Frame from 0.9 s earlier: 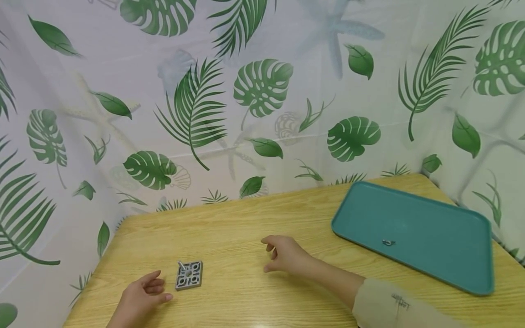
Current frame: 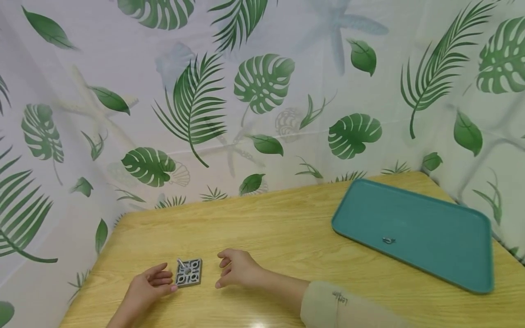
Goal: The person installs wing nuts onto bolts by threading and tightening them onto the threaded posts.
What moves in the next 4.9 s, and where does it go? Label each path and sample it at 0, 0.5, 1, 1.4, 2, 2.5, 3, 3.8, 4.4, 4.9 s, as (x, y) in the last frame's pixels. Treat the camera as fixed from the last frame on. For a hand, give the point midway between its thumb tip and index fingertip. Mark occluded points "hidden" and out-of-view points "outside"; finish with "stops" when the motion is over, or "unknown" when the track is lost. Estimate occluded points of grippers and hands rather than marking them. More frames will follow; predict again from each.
gray square plate with bolt: (189, 272) (189, 272) (190, 272) (193, 272) (199, 272) (206, 269) (212, 268) (225, 265) (237, 262) (242, 262)
left hand: (189, 266) (193, 265) (195, 263) (197, 265) (203, 265) (210, 263) (216, 261) (228, 258) (239, 255) (243, 254)
right hand: (229, 262) (215, 264) (214, 261) (215, 262) (220, 262) (227, 260) (232, 258) (243, 256) (255, 253) (259, 253)

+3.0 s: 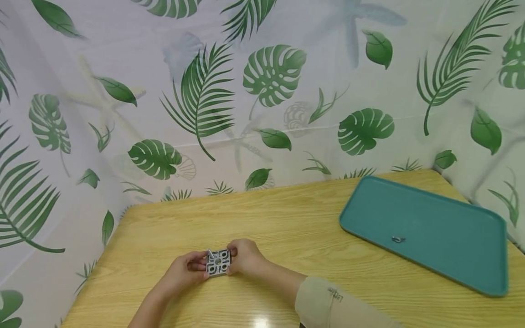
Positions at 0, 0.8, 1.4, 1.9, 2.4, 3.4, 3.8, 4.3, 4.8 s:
gray square plate with bolt: (218, 263) (231, 260) (243, 258) (248, 257) (256, 256) (281, 255) (288, 256) (297, 257) (308, 259)
left hand: (221, 256) (233, 253) (245, 251) (249, 250) (257, 250) (279, 249) (285, 249) (293, 250) (302, 253)
right hand: (238, 254) (249, 251) (261, 249) (265, 249) (273, 249) (297, 248) (303, 247) (311, 249) (322, 252)

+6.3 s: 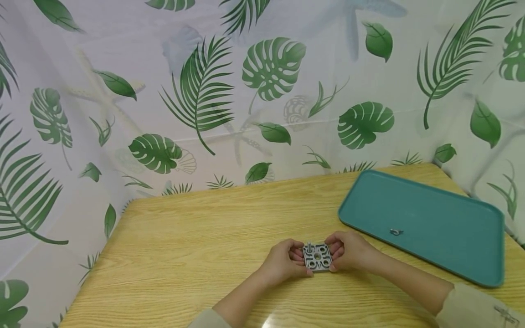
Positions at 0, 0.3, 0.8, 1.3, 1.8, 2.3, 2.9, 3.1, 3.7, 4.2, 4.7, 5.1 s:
metal wing nut: (396, 231) (396, 231) (396, 231) (396, 231) (396, 231) (396, 231) (396, 231) (396, 231) (394, 227) (380, 225) (358, 232) (337, 239)
right hand: (331, 248) (333, 250) (334, 249) (342, 245) (364, 244) (391, 237) (399, 229) (396, 229) (391, 225) (380, 221) (359, 226) (340, 232)

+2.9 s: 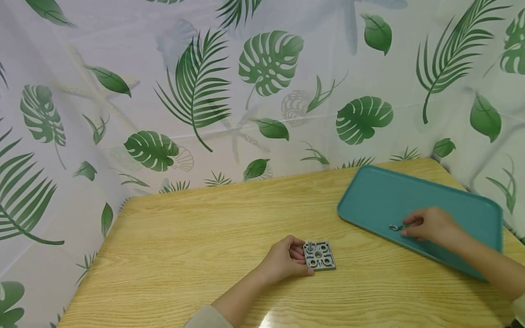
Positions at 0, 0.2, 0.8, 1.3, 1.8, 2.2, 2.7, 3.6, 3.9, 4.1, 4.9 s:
metal wing nut: (395, 227) (395, 227) (393, 223) (379, 221) (357, 228) (336, 236) (313, 241) (309, 241) stops
right hand: (398, 224) (395, 225) (389, 221) (379, 217) (358, 222) (339, 229) (320, 233) (314, 235) stops

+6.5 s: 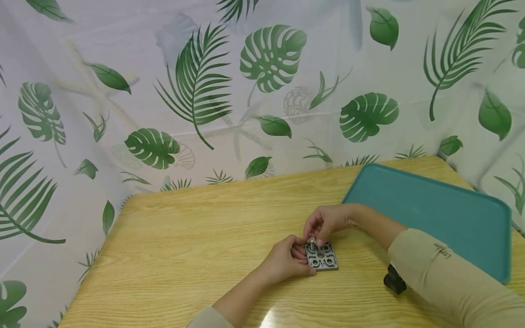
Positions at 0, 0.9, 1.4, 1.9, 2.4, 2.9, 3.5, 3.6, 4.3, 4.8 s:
right hand: (315, 236) (314, 235) (314, 239) (314, 238) (314, 238) (315, 237) (318, 246) (319, 246) (313, 238) (314, 238)

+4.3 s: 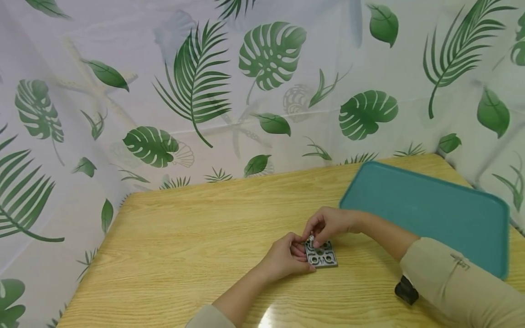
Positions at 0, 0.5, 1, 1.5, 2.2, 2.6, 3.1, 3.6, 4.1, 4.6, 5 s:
right hand: (312, 236) (313, 236) (317, 240) (320, 233) (314, 235) (315, 235) (317, 236) (319, 241) (316, 225) (315, 228) (319, 232)

